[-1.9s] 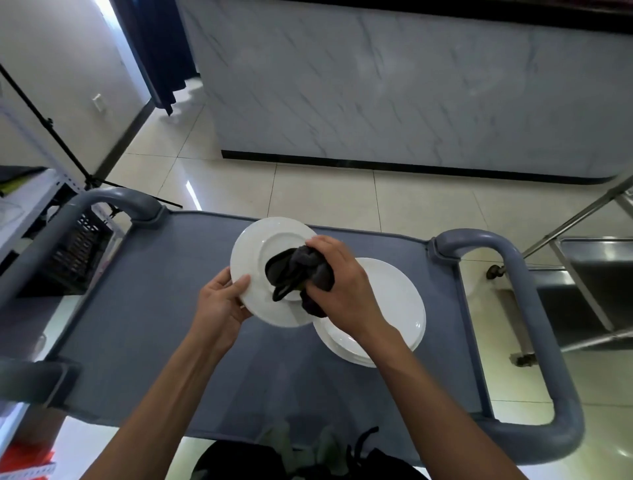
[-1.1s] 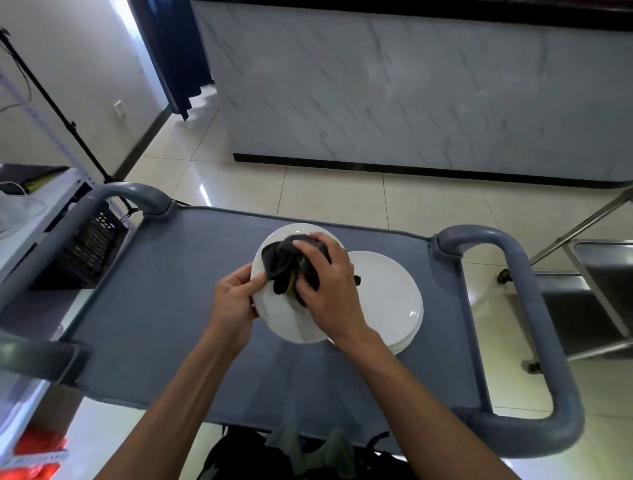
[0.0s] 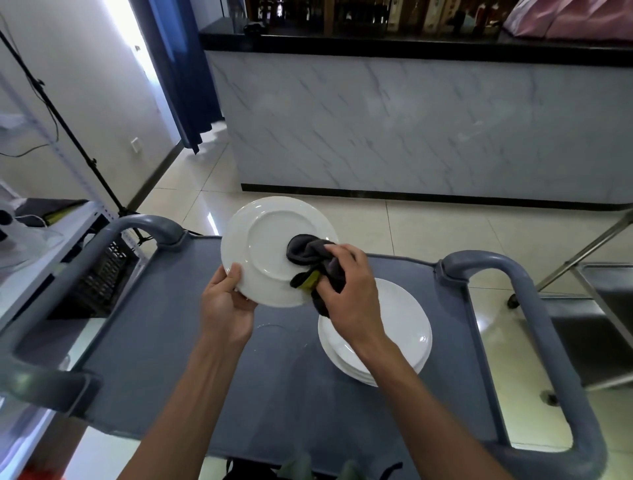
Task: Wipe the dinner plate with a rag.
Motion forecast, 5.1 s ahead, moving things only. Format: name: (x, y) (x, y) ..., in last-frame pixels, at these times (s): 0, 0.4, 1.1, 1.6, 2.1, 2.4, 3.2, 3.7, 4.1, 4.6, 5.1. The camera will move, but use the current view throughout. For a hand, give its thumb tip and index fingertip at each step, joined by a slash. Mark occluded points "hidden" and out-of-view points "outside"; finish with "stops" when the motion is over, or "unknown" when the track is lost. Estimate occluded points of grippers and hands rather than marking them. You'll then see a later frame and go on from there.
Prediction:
white dinner plate: (280, 251) (282, 245) (306, 274) (304, 290) (316, 267) (348, 261) (382, 295) (374, 313) (370, 317) stops
dark grey and yellow rag: (315, 265) (284, 282) (339, 236) (292, 249) (381, 249) (411, 260) (463, 303) (431, 316) (411, 319) (369, 312) (244, 306)
left hand: (239, 266)/(244, 250) (242, 262)/(249, 249) (267, 276)/(275, 265) (274, 281)/(283, 267) (271, 269)/(282, 259) (320, 254)/(328, 248) (370, 322)/(387, 320) (362, 353)/(377, 347) (341, 366)/(374, 352) (333, 342)/(338, 342) (228, 313)/(224, 292)
right hand: (322, 278)/(325, 247) (296, 300)/(292, 268) (348, 242)/(349, 215) (304, 253)/(297, 225) (388, 254)/(390, 228) (420, 267)/(422, 241) (472, 304)/(483, 278) (442, 320)/(447, 295) (422, 325)/(423, 301) (376, 314)/(378, 290) (251, 316)/(248, 291)

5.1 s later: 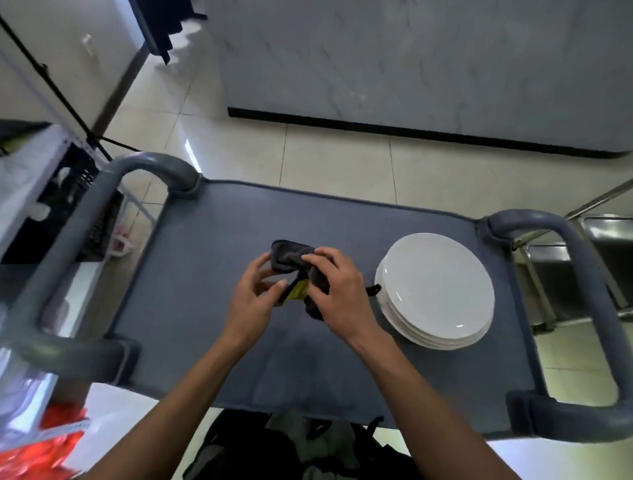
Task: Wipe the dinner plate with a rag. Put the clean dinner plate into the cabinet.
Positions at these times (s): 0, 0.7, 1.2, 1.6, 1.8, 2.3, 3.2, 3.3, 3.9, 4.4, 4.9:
white dinner plate: (438, 285) (438, 285) (438, 285) (431, 282) (433, 284) (430, 284) (426, 281) (425, 281) (429, 285) (463, 289) (545, 337)
dark grey and yellow rag: (301, 272) (276, 292) (295, 292) stops
stack of white plates: (435, 293) (435, 293) (435, 293) (425, 289) (425, 290) (420, 290) (417, 288) (417, 288) (419, 292) (449, 293) (525, 339)
left hand: (284, 280)/(273, 255) (255, 294)/(259, 276) (321, 253)/(326, 237) (385, 266)/(390, 262) (394, 268)/(401, 268) (393, 269)/(397, 261) (388, 274)/(386, 263) (388, 274)/(385, 264) (390, 276)/(389, 266) (425, 280)/(437, 243) (506, 313)/(527, 278)
right hand: (311, 284)/(305, 257) (286, 299)/(287, 273) (358, 276)/(366, 255) (455, 304)/(484, 287) (463, 306)/(488, 296) (465, 308)/(479, 297) (465, 303)/(478, 286) (465, 303)/(480, 287) (468, 313)/(476, 303) (505, 320)/(536, 297) (611, 387)/outside

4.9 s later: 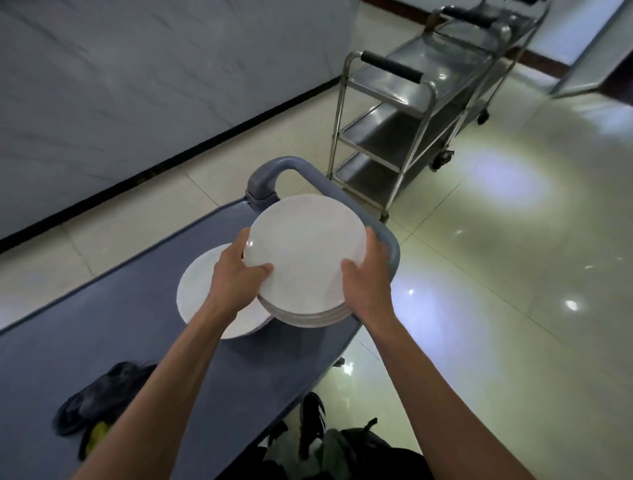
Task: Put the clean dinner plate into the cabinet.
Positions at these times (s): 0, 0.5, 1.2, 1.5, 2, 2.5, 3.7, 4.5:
white dinner plate: (306, 253) (465, 283) outside outside outside outside hidden hidden
stack of white plates: (307, 262) (460, 292) outside outside outside outside hidden hidden
left hand: (267, 261)/(260, 226) (416, 269)/(421, 234) outside outside outside outside unknown
right hand: (351, 254)/(370, 224) (508, 312)/(550, 291) outside outside outside outside unknown

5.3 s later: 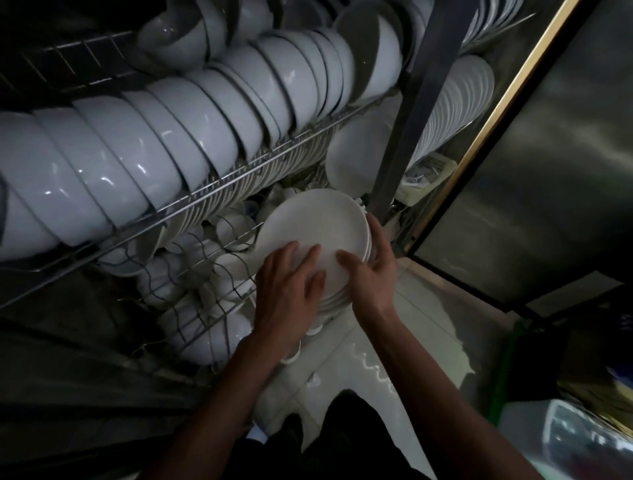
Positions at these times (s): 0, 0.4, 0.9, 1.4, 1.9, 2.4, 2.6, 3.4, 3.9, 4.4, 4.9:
white dinner plate: (313, 244) (310, 203) (303, 191) (299, 193) (297, 200) (293, 202) (294, 201) (293, 200) (300, 192) stops
stack of white plates: (316, 251) (315, 211) (306, 198) (302, 199) (301, 201) (298, 202) (298, 200) (298, 198) (309, 188) stops
left hand: (320, 274)/(315, 247) (326, 220)/(319, 196) (326, 197)/(312, 180) (324, 203)/(309, 182) (322, 208)/(305, 191) (319, 211)/(304, 192) (319, 211)/(305, 192) (313, 217)/(305, 202) (322, 241)/(323, 232) (405, 305)/(408, 291) outside
right hand: (340, 252)/(365, 212) (338, 196)/(349, 155) (333, 172)/(331, 135) (333, 173)/(329, 137) (328, 181)/(329, 142) (329, 184)/(344, 144) (329, 188)/(346, 145) (331, 194)/(331, 159) (350, 227)/(345, 203) (446, 342)/(447, 320) outside

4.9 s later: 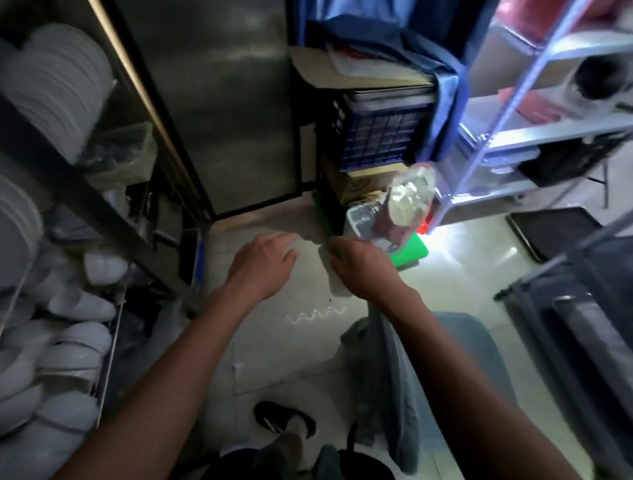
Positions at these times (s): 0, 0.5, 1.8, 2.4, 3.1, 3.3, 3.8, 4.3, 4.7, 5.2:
left hand: (294, 248)/(294, 235) (497, 375)/(494, 350) outside outside outside outside outside outside outside outside
right hand: (331, 257)/(328, 242) (565, 430)/(559, 395) outside outside outside outside outside outside outside outside

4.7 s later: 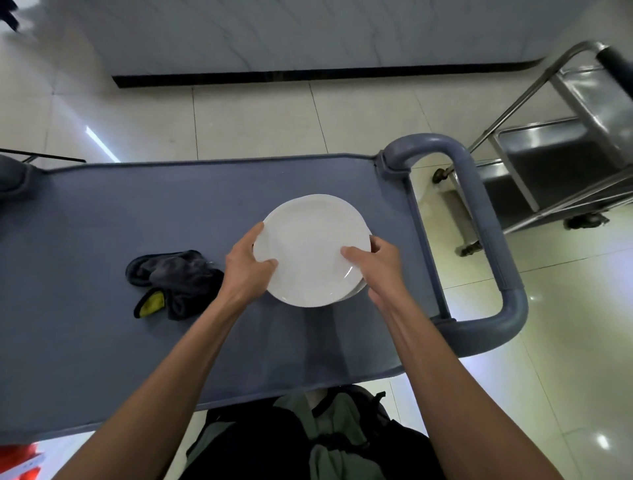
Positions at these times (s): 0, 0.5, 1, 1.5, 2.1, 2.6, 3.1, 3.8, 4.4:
stack of white plates: (313, 250) (305, 249) (351, 255) (476, 317) outside outside outside hidden hidden
left hand: (268, 267)/(272, 227) (262, 253)/(258, 214) (306, 240)/(311, 204) (467, 330)/(471, 295) outside outside outside unknown
right hand: (343, 252)/(351, 241) (335, 248)/(359, 227) (382, 268)/(423, 242) (512, 350)/(565, 332) outside outside outside unknown

